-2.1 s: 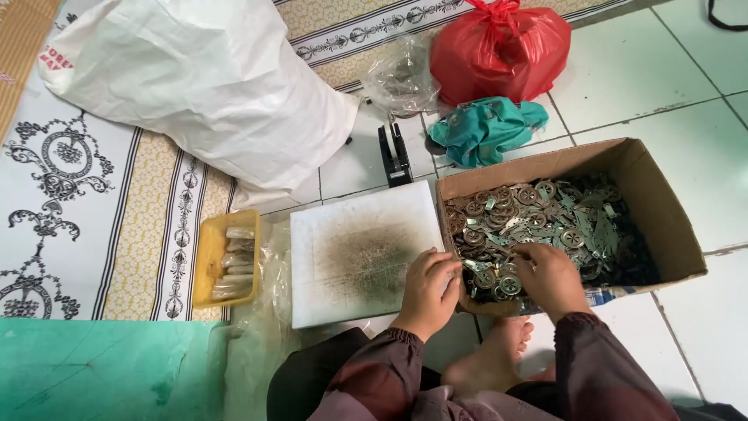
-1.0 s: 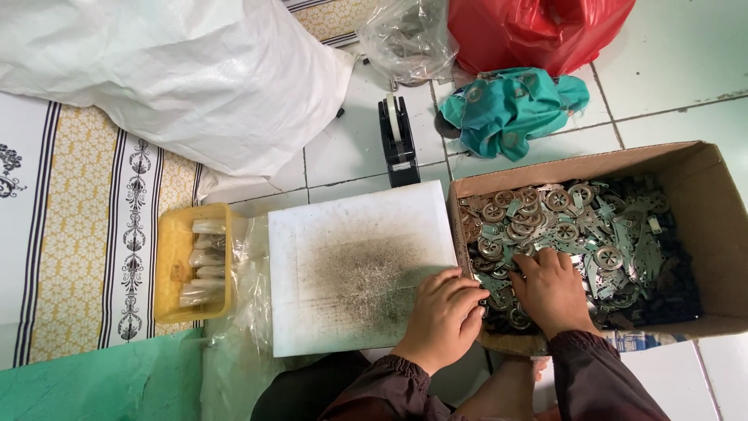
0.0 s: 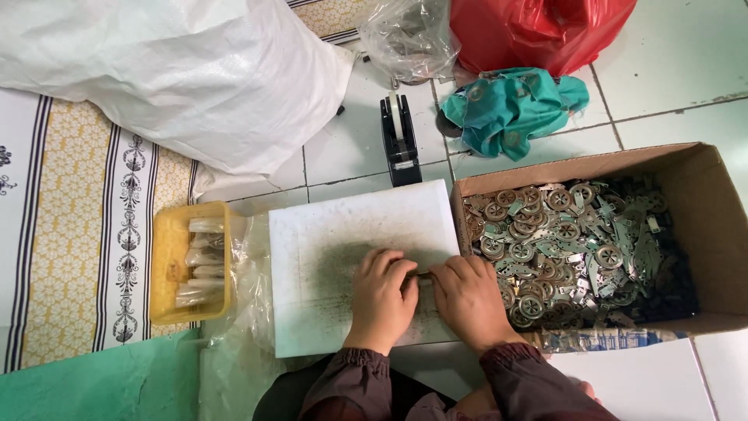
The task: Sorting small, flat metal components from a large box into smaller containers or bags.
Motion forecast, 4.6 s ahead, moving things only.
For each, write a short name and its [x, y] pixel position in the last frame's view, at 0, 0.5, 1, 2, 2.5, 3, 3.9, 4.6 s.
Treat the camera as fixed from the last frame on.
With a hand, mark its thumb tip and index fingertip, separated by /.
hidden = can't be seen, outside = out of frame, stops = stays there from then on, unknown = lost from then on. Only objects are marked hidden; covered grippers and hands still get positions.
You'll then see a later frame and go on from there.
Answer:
flat metal plate: hidden hidden hidden hidden hidden hidden [516, 273] [411, 306]
left hand: [411, 279]/[412, 269] [499, 318]/[498, 299] [499, 320]/[500, 294] [453, 285]/[454, 281] [488, 310]/[488, 287] [488, 310]/[489, 286] [484, 311]/[487, 286] [386, 325]/[388, 301]
right hand: [437, 281]/[434, 267] [534, 275]/[533, 261] [529, 272]/[530, 265] [510, 265]/[503, 256] [507, 279]/[508, 259] [513, 279]/[510, 261] [527, 280]/[525, 272] [422, 320]/[414, 310]

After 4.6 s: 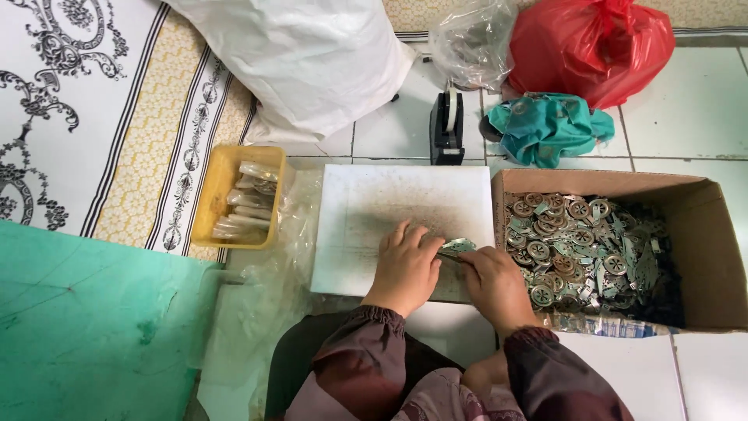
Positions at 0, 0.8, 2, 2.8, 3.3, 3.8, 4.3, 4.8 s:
flat metal plate: hidden hidden [488, 247] [458, 242] hidden hidden hidden hidden
flat metal plate: hidden hidden hidden hidden [528, 241] [452, 238] hidden hidden
left hand: [437, 261]/[441, 242] [514, 284]/[515, 271] [483, 243]/[481, 234] [525, 263]/[525, 254] [511, 260]/[520, 231] [435, 238]/[441, 236] [490, 258]/[486, 260] [515, 278]/[518, 271]
right hand: [467, 264]/[460, 256] [521, 278]/[527, 274] [498, 257]/[501, 247] [533, 266]/[534, 263] [541, 249]/[544, 243] [456, 242]/[455, 238] [546, 275]/[550, 263] [523, 270]/[529, 269]

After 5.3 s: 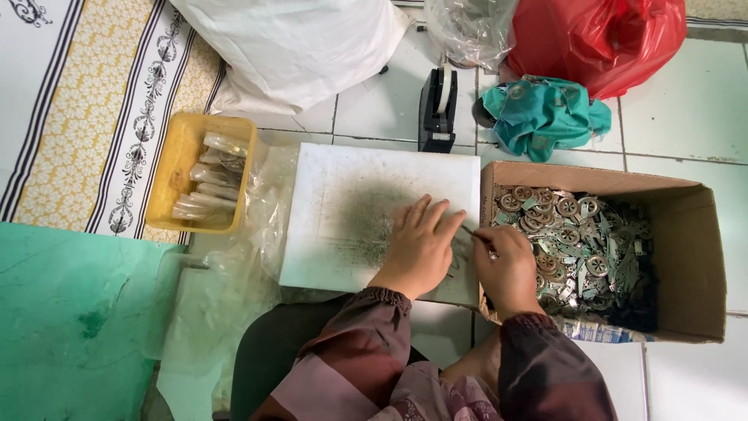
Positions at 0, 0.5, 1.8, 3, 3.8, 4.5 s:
flat metal plate: [475, 234] [449, 240] hidden hidden hidden hidden
left hand: [446, 239]/[464, 213] [438, 239]/[440, 228] [491, 281]/[499, 262] [499, 306]/[500, 286] [473, 253]/[480, 234] [453, 251]/[455, 237]
right hand: [478, 236]/[478, 227] [457, 240]/[455, 234] [518, 269]/[522, 261] [503, 273]/[511, 263] [502, 245]/[504, 237] [510, 253]/[508, 238]

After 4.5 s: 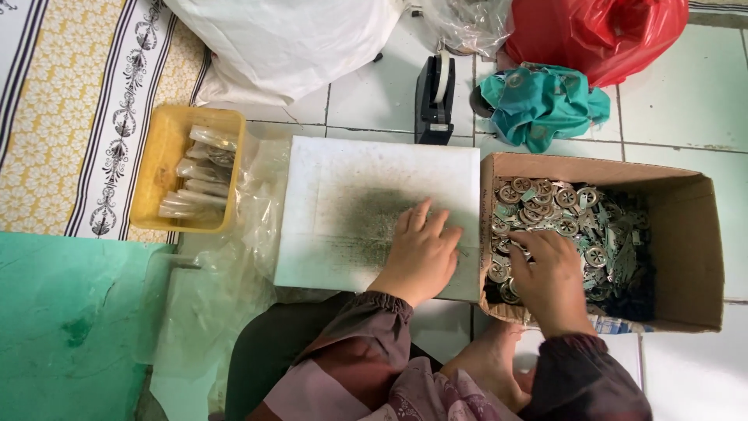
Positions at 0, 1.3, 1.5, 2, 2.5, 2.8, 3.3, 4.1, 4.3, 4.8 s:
flat metal plate: hidden [497, 245] [441, 247] hidden hidden hidden hidden hidden hidden hidden
left hand: [454, 247]/[457, 232] [481, 274]/[488, 250] [430, 269]/[430, 248] [472, 278]/[473, 269] [502, 298]/[507, 275] [503, 297]/[507, 275] [429, 278]/[431, 253] [512, 324]/[510, 299] [526, 309]/[515, 291] [519, 307]/[510, 285]
right hand: [512, 249]/[510, 234] [502, 255]/[503, 239] [448, 255]/[439, 240] [536, 273]/[535, 258] [508, 266]/[508, 257] [521, 259]/[522, 253] [466, 279]/[464, 270] [544, 275]/[542, 267] [520, 263]/[517, 259] [516, 254]/[519, 259]

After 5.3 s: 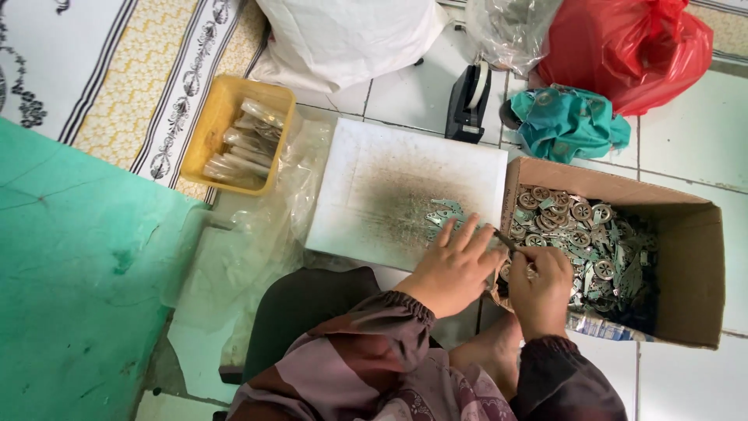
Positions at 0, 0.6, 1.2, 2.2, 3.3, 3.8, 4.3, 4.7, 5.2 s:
small clear plastic bag: hidden hidden [275, 255] [396, 354] outside outside outside [428, 356] [413, 343]
left hand: [486, 277]/[493, 252] [370, 340]/[368, 314] [274, 313]/[271, 297] [312, 349]/[325, 334] outside outside outside [393, 364]/[412, 351] [390, 341]/[406, 333]
right hand: [523, 256]/[519, 254] [398, 314]/[398, 297] [282, 250]/[268, 233] [469, 406]/[471, 408] outside outside outside [445, 353]/[452, 321] [442, 256]/[445, 246]

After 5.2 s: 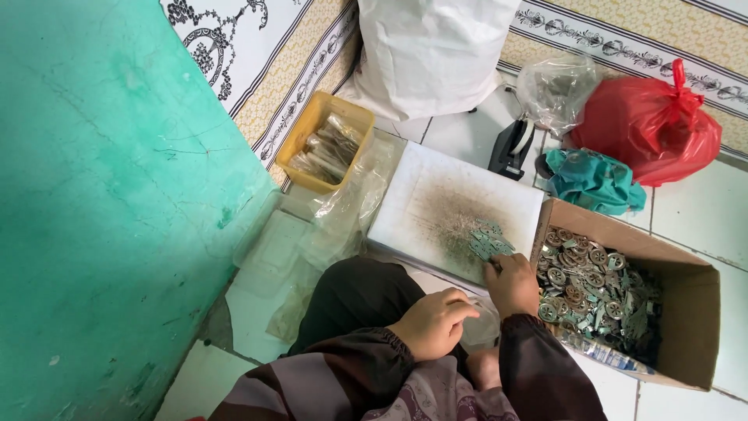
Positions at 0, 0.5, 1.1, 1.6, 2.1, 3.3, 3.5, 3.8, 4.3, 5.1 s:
small clear plastic bag: [479, 325] [479, 327] [501, 332] [525, 340] [517, 327] [507, 305] [509, 310] [524, 307] [514, 296] [508, 305]
flat metal plate: [492, 260] [500, 247] [509, 313] hidden hidden hidden hidden hidden hidden hidden
flat metal plate: hidden hidden hidden hidden [506, 251] [525, 285] [509, 293] hidden hidden hidden
flat metal plate: hidden hidden hidden hidden hidden hidden hidden hidden [512, 263] [514, 283]
left hand: [457, 321]/[475, 315] [457, 317]/[475, 309] [477, 331]/[503, 316] [486, 334]/[530, 314] [480, 322]/[520, 302] [477, 303]/[505, 284] [486, 303]/[514, 284] [489, 302]/[526, 282] [477, 290]/[515, 267] [484, 288]/[511, 268]
right hand: [490, 268]/[494, 261] [501, 266]/[506, 260] [519, 324]/[520, 304] [503, 264]/[512, 249] [517, 260]/[515, 255] [551, 304]/[541, 286] [528, 306]/[520, 291] [554, 264]/[553, 251] [514, 271]/[516, 268] [522, 295]/[518, 274]

